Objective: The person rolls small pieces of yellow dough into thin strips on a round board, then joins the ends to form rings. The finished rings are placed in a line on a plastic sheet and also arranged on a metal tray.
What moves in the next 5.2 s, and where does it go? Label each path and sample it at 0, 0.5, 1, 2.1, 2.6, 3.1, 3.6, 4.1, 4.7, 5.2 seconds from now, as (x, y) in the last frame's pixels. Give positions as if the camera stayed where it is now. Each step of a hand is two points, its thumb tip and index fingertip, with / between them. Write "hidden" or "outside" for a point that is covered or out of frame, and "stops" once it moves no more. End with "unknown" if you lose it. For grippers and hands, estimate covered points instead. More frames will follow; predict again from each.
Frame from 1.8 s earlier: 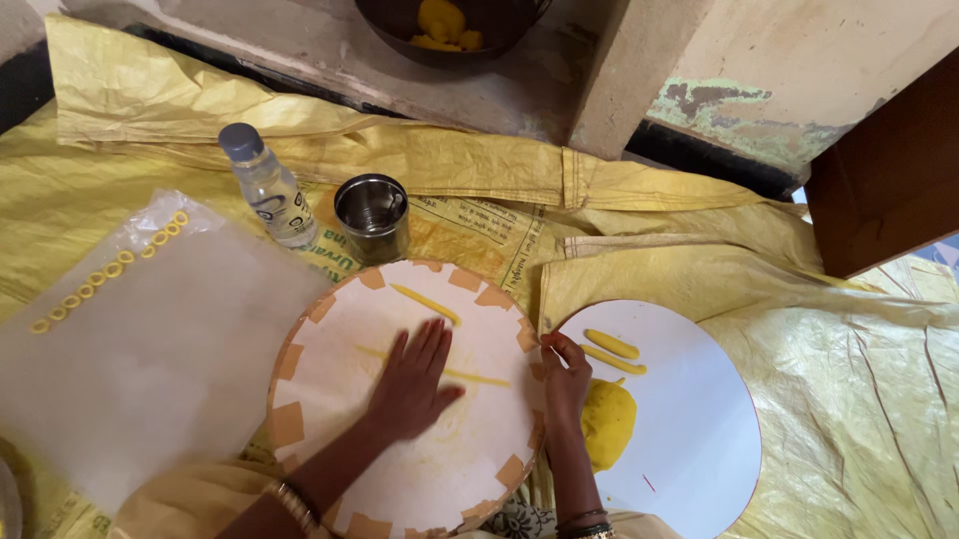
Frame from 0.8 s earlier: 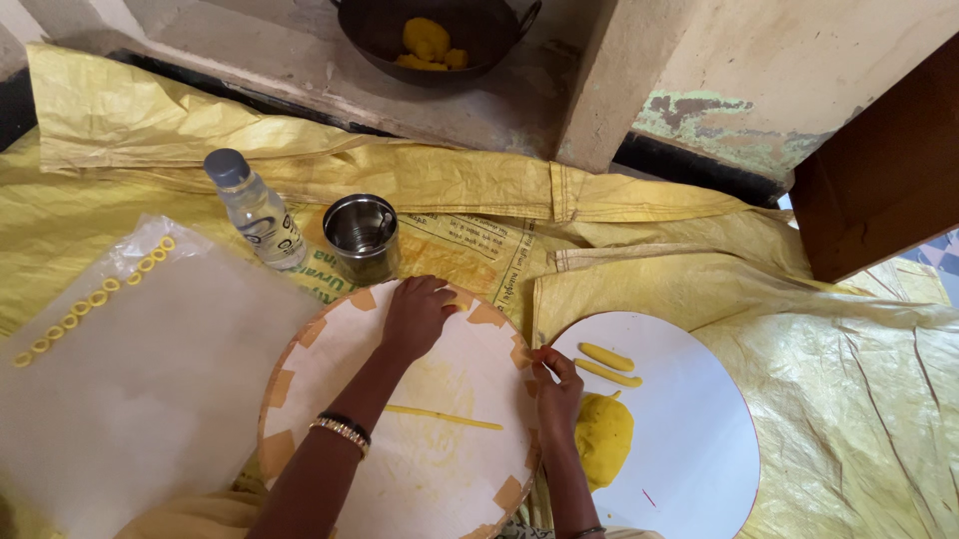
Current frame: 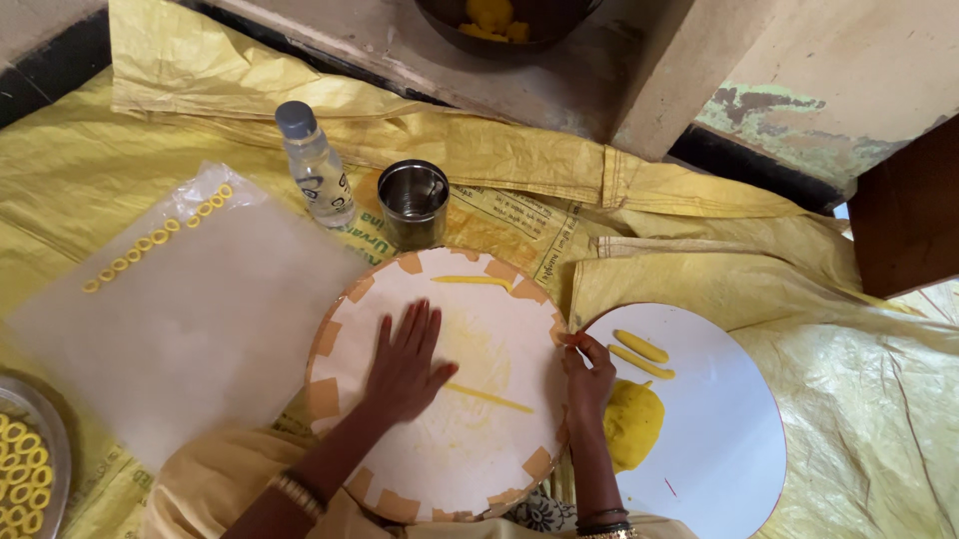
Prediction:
long thin yellow dough strip: (456, 388) (458, 368) (460, 374) (461, 350) (448, 396) (461, 341) (447, 390) (454, 339) (455, 357) (453, 368)
left hand: (453, 366)/(433, 311) (466, 331)/(448, 274) (469, 334)/(441, 279) (484, 287)/(453, 236) (479, 413)/(465, 352) (508, 298)/(488, 247) (484, 405)/(473, 345) (538, 336)/(522, 278) (541, 377)/(528, 317) (533, 402)/(527, 343)

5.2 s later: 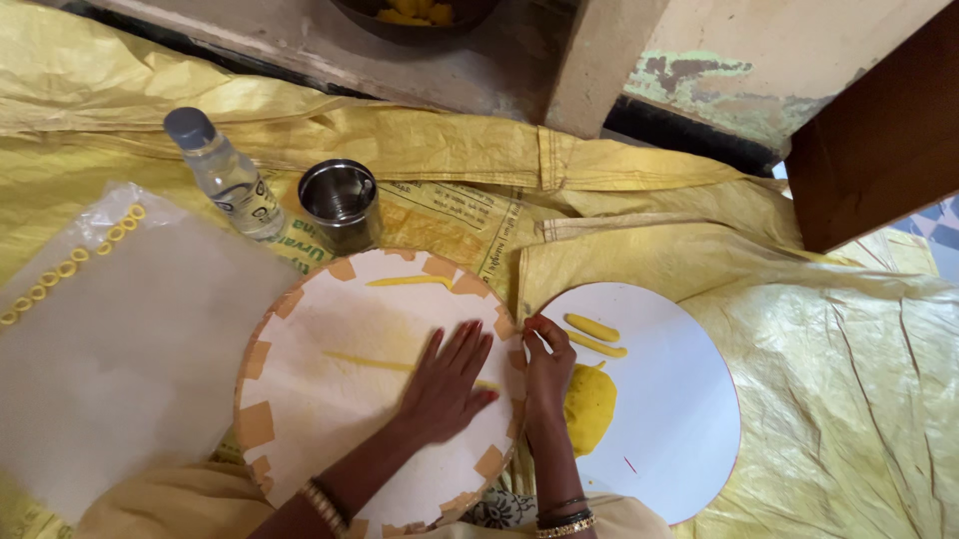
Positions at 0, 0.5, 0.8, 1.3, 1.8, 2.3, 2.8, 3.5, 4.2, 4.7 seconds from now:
long thin yellow dough strip: (409, 370) (422, 352) (421, 353) (421, 369) (418, 368) (421, 353) (413, 373) (436, 342) (430, 332) (446, 351)
left hand: (495, 393)/(484, 335) (530, 338)/(506, 285) (533, 347)/(517, 294) (533, 377)/(517, 320) (536, 382)/(525, 324) (537, 346)/(523, 293) (476, 410)/(467, 347) (437, 325)/(428, 288) (372, 326)/(368, 327) (400, 350)/(403, 349)
right hand: (531, 333)/(530, 321) (547, 332)/(547, 319) (550, 329)/(553, 316) (552, 329)/(554, 317) (551, 330)/(553, 318) (553, 332)/(554, 319) (545, 328)/(545, 317) (546, 326)/(547, 315) (508, 330)/(506, 317) (424, 360)/(428, 342)

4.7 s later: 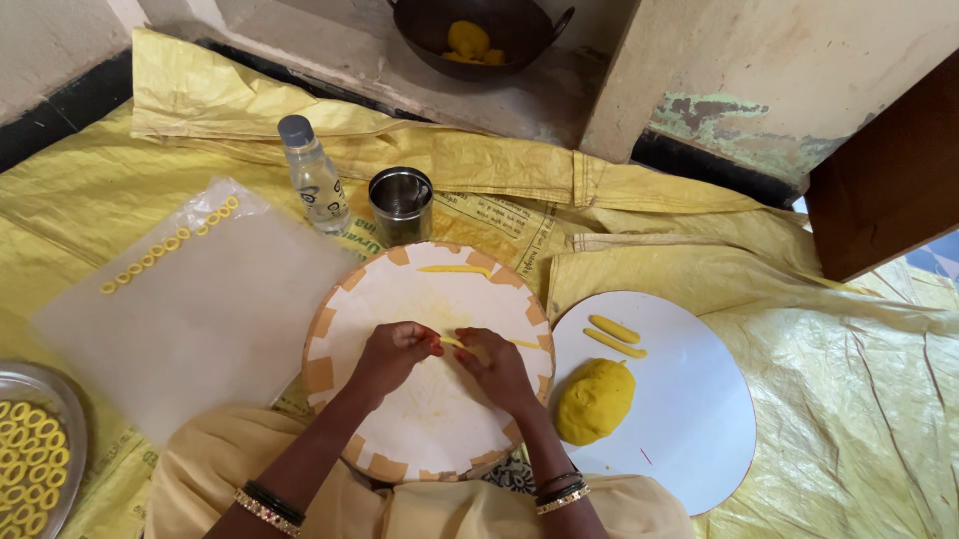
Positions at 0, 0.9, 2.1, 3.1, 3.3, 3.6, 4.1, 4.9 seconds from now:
left hand: (435, 343)/(437, 344) (453, 358)/(460, 371) (466, 351)/(468, 338) (450, 341)/(455, 332) (442, 334)/(450, 334) (457, 345)/(462, 326) (445, 334)/(452, 331) (447, 334)/(451, 329)
right hand: (457, 353)/(461, 338) (485, 340)/(480, 333) (478, 360)/(469, 357) (495, 343)/(485, 343) stops

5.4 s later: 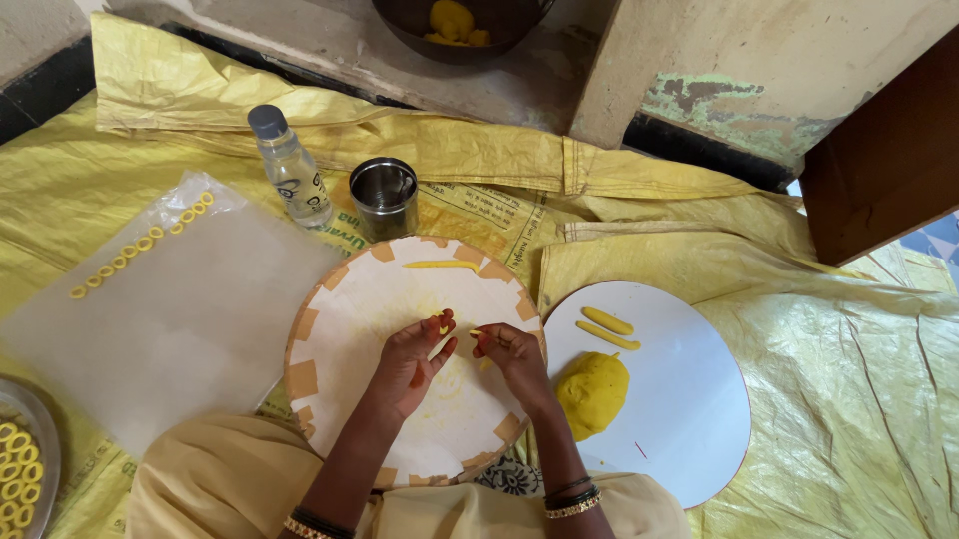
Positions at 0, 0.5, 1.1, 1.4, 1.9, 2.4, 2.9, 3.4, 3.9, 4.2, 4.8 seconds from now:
yellow dough ring: (442, 323) (418, 314) (348, 296) stops
left hand: (431, 324)/(442, 323) (417, 317)/(422, 318) (350, 310)/(354, 301) (431, 328)/(432, 311) (460, 349)/(457, 341) (445, 338)/(446, 339) (452, 324)/(463, 317) (466, 335)/(472, 326) (467, 354)/(474, 340) (463, 351)/(460, 345) (439, 323)/(454, 318)
right hand: (481, 340)/(473, 335) (486, 339)/(477, 337) (487, 340)/(477, 338) (481, 346)/(470, 323) (469, 358)/(473, 312) (471, 346)/(471, 337) (472, 349)/(472, 342) (470, 355)/(469, 358) (475, 362)/(474, 373) (478, 358)/(475, 369) (493, 338)/(481, 343)

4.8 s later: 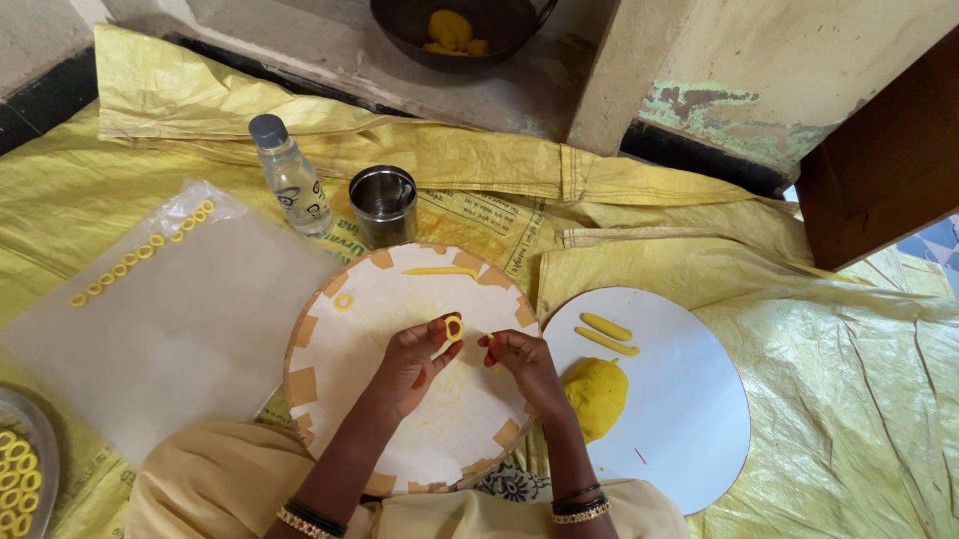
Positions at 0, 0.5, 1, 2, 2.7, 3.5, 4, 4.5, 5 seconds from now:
long thin yellow dough strip: (489, 341) (488, 340) (484, 341) (480, 345) (475, 350) (476, 357) (472, 334) (465, 347) (475, 359)
yellow dough ring: (453, 328) (450, 325) (451, 328) (327, 316) stops
left hand: (439, 329)/(453, 325) (432, 321)/(449, 322) (435, 321)/(448, 322) (331, 326)/(334, 321) (458, 365)/(463, 338) (467, 360)/(464, 354) (451, 328)/(462, 317) (457, 333)/(464, 330) (459, 355)/(466, 343)
right hand: (492, 344)/(481, 349) (490, 344)/(478, 349) (487, 348)/(475, 350) (485, 349)/(476, 353) (484, 360)/(476, 328) (474, 368)/(473, 349) (478, 346)/(469, 345) (466, 365)/(459, 363) (471, 362)/(467, 373)

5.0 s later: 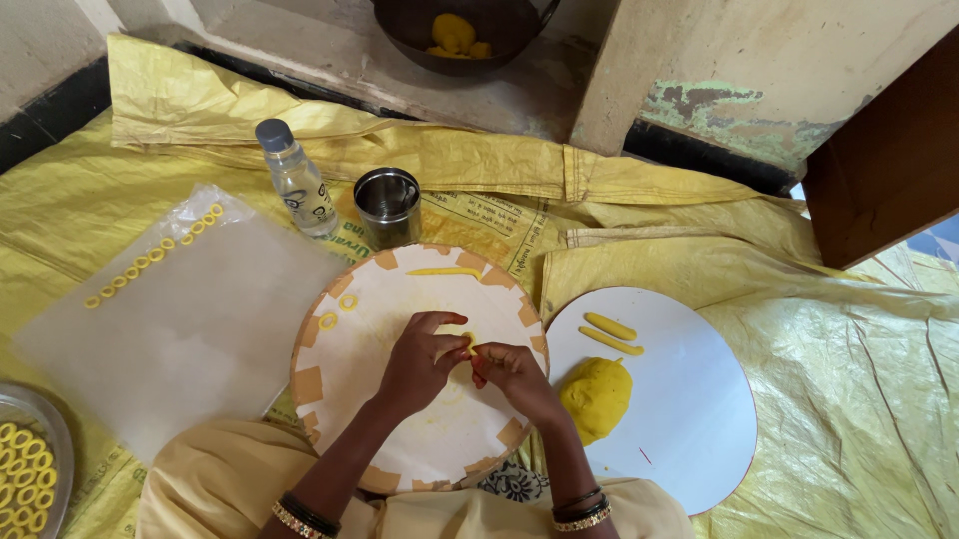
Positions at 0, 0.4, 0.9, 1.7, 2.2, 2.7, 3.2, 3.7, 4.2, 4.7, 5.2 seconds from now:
long thin yellow dough strip: (478, 358) (479, 359) (490, 338) (485, 338) (468, 352) stops
yellow dough ring: (468, 341) (467, 347) (461, 335) (464, 339) (473, 340) (463, 350) (492, 341) (510, 356) (443, 319) (382, 310) (329, 309)
left hand: (463, 355)/(470, 343) (462, 358)/(462, 352) (448, 340)/(460, 336) (450, 330)/(462, 328) (467, 342)/(468, 338) (460, 363)/(463, 355) (404, 369)/(401, 359) (289, 345)/(296, 337) (322, 337)/(333, 327) (345, 342)/(349, 338) (316, 297)/(331, 287)
right hand: (475, 362)/(471, 373) (475, 362)/(471, 371) (498, 343)/(486, 344) (496, 337)/(484, 347) (495, 329)/(478, 330) (484, 344)/(462, 341) (501, 342)/(491, 332) (518, 343)/(506, 341) (436, 318)/(438, 310) (385, 306)/(387, 302) (320, 302)/(316, 295)

